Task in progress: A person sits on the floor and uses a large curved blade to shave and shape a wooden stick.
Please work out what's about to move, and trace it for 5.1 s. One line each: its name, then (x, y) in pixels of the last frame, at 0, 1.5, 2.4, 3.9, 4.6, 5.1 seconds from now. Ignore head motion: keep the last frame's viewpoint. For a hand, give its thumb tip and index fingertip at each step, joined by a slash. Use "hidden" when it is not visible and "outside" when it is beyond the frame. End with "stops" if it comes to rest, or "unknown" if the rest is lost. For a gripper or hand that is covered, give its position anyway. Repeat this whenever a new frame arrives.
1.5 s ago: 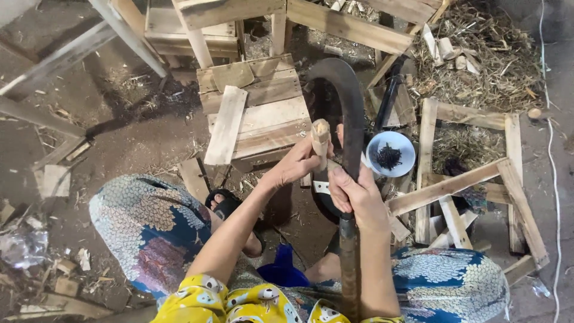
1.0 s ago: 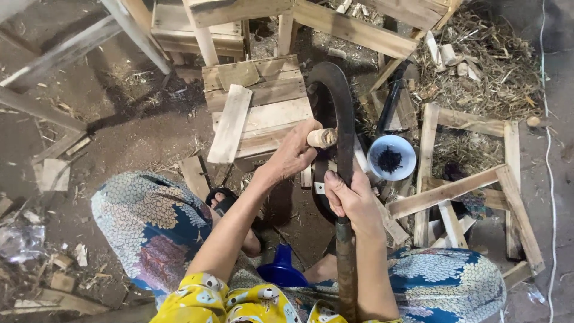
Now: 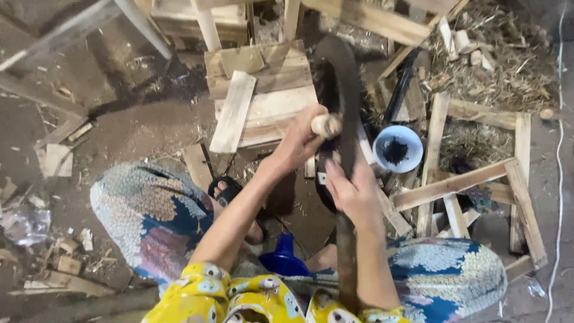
large curved blade with long handle: (346, 170) (363, 170) (337, 174) (348, 181) (356, 179) (343, 180)
short pale wooden stick: (322, 127) (314, 119) (312, 129) (310, 131) (324, 140) (315, 137)
left hand: (327, 133)/(330, 114) (319, 141)/(328, 132) (313, 139)/(324, 127) (313, 141)/(322, 126) (342, 156)/(334, 144) (325, 140)/(326, 129)
right hand: (330, 158)/(321, 163) (348, 161)/(354, 122) (326, 159)/(319, 162) (330, 166)/(328, 178) (338, 163)/(337, 183) (327, 164)/(325, 181)

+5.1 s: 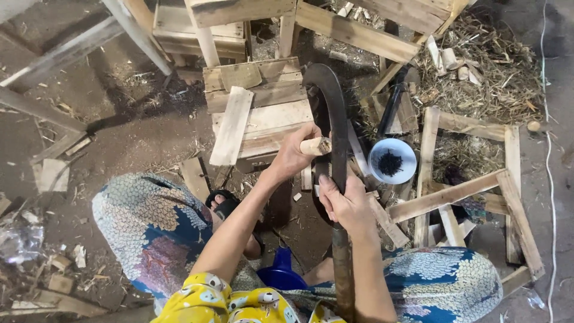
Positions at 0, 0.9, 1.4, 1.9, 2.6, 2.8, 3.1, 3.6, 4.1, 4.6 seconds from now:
large curved blade with long handle: (339, 187) (339, 182) (338, 183) (325, 181) (350, 183) (351, 187) (366, 185) (369, 190) (371, 196) (384, 195)
short pale wooden stick: (312, 147) (312, 142) (316, 140) (305, 137) (322, 140) (321, 152) (331, 158) (341, 168) (337, 177) (345, 171)
left hand: (322, 150)/(322, 139) (324, 143)/(325, 132) (326, 146)/(329, 129) (319, 145)/(316, 127) (336, 162)/(334, 159) (338, 172)/(337, 162) (336, 163)/(339, 147) (342, 152)/(360, 152) (338, 158)/(359, 156) (349, 171)/(357, 154)
right hand: (323, 171)/(321, 188) (323, 180)/(321, 158) (320, 166)/(321, 155) (315, 167)/(321, 129) (340, 183)/(332, 165) (341, 180)/(333, 188) (355, 184)/(353, 148) (356, 170)/(350, 178) (359, 191)/(363, 191) (371, 183)/(373, 200)

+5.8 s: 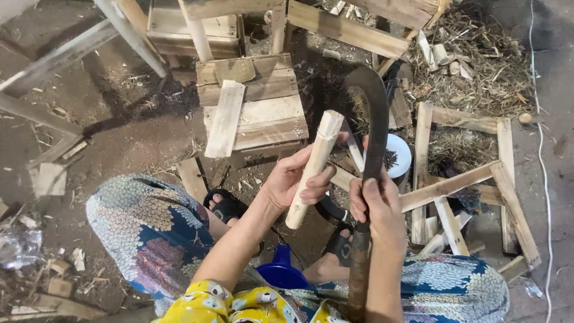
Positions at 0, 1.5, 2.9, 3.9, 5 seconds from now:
large curved blade with long handle: (370, 187) (346, 193) (324, 177) (348, 183) (321, 181)
short pale wooden stick: (314, 169) (322, 147) (303, 126) (304, 136) (299, 133)
left hand: (309, 147)/(344, 131) (330, 151)/(336, 134) (307, 136)/(308, 119) (313, 147)/(319, 127) (302, 140)/(300, 127)
right hand: (374, 175)/(354, 152) (357, 173)/(329, 187) (318, 149)/(317, 122) (354, 163)/(333, 134) (309, 160)/(302, 159)

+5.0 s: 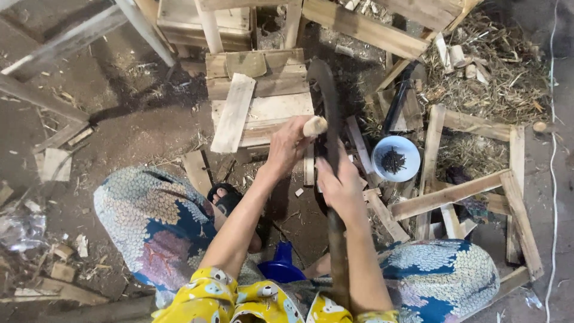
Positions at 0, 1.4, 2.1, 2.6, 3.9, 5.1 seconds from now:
large curved blade with long handle: (334, 179) (356, 179) (362, 182) (352, 186) (337, 179) (349, 186)
short pale wooden stick: (312, 127) (334, 133) (332, 138) (323, 136) (315, 124) (319, 132)
left hand: (315, 135)/(313, 122) (333, 161)/(344, 136) (336, 168)/(339, 145) (320, 143)/(320, 130) (312, 138)/(313, 114) (313, 135)/(314, 126)
right hand: (323, 157)/(315, 155) (345, 159)/(342, 159) (348, 167)/(355, 127) (337, 166)/(338, 198) (324, 162)/(342, 110) (335, 170)/(330, 179)

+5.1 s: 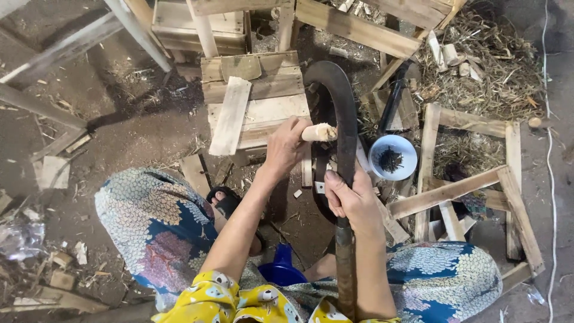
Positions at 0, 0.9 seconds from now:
large curved blade with long handle: (344, 185) (328, 173)
short pale wooden stick: (315, 134) (307, 125)
right hand: (330, 170)/(326, 178) (316, 157)/(320, 124)

